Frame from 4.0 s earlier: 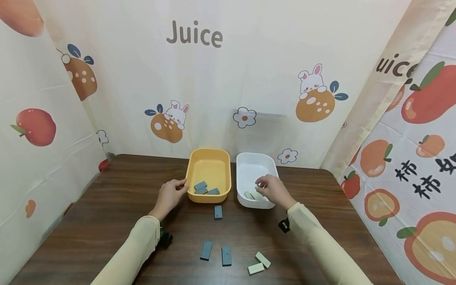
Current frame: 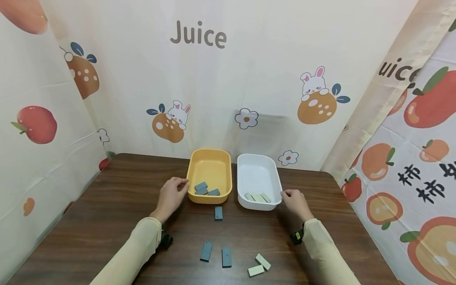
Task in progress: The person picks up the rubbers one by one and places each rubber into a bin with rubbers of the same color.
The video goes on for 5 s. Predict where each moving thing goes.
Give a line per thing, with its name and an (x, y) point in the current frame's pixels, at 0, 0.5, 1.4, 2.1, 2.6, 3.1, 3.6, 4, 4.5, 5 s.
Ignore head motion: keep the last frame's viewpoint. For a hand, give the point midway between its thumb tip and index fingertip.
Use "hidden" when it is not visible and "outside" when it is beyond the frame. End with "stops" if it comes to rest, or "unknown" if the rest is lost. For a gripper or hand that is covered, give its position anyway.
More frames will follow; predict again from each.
blue-grey rubber: (219, 213) (219, 213) (219, 213) (220, 218) (219, 222) (219, 227) (221, 219) (219, 206) (214, 192) (211, 184)
left hand: (188, 184) (197, 187) (219, 209) (221, 221) (219, 225) (219, 230) (223, 221) (222, 209) (216, 195) (213, 187)

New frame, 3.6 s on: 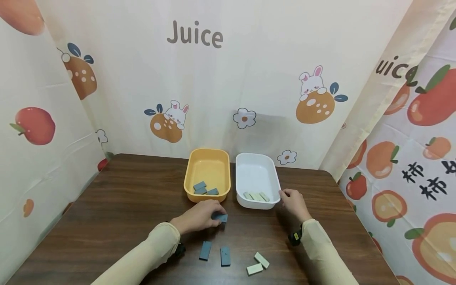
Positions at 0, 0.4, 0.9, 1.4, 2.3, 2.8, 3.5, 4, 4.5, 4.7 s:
blue-grey rubber: (220, 218) (218, 205) (212, 191) (209, 184) (214, 182) (214, 186) stops
left hand: (222, 220) (221, 208) (215, 194) (212, 186) (215, 185) (214, 186) (211, 179) (208, 177) (199, 176) (196, 176)

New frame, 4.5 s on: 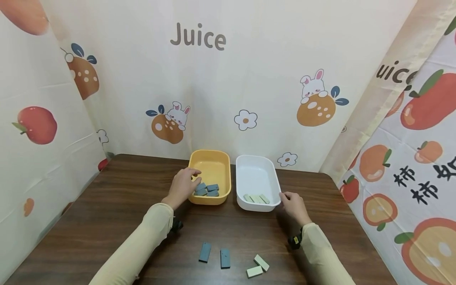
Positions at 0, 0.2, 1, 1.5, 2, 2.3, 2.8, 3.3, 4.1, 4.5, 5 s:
pale green rubber: (261, 263) (261, 263) (261, 263) (261, 263) (261, 263) (261, 263) (261, 263) (261, 263) (261, 261) (261, 258) (262, 253)
left hand: (200, 177) (197, 177) (188, 179) stops
right hand: (281, 198) (281, 198) (281, 198) (286, 198) (292, 199) (283, 210) (269, 232) (260, 256) (260, 267) (259, 265) (260, 258)

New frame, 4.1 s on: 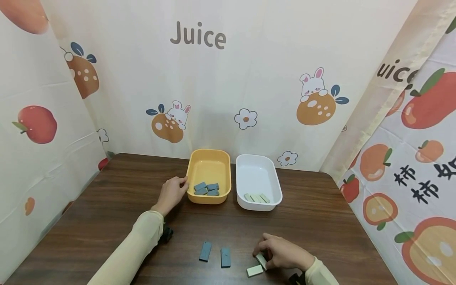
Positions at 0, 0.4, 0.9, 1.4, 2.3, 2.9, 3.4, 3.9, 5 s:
pale green rubber: (261, 260) (261, 257) (262, 252) (264, 236) (266, 211) (267, 202) (264, 196) (260, 191) (249, 189)
right hand: (260, 266) (259, 264) (260, 257) (264, 239) (266, 215) (267, 202) (264, 197) (259, 194) (248, 193)

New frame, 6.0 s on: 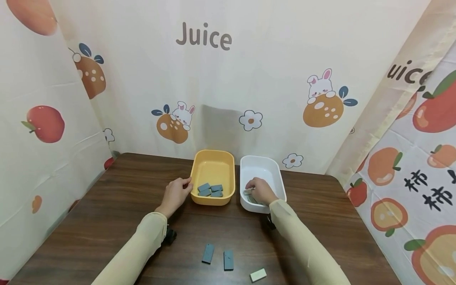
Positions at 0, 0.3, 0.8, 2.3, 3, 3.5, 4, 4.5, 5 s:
left hand: (191, 182) (191, 182) (191, 182) (191, 182) (191, 182) (191, 182) (198, 188) (205, 197) (214, 216)
right hand: (250, 192) (255, 187) (264, 188) (288, 194) (287, 199) stops

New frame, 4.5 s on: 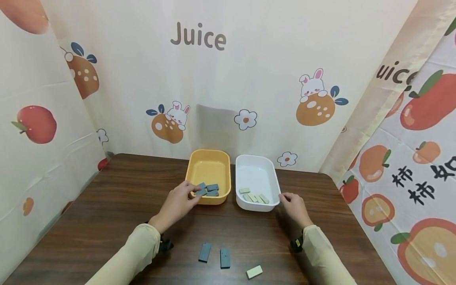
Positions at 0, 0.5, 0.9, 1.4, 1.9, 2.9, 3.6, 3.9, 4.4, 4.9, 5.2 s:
blue-grey rubber: (204, 253) (204, 253) (204, 253) (204, 253) (209, 248) (210, 236) (210, 224) (209, 219) (207, 211) (204, 199) (204, 193)
left hand: (201, 196) (210, 215) (214, 232) (214, 250) (212, 255) (213, 242) (214, 228) (214, 222) (212, 214) (209, 202) (208, 195)

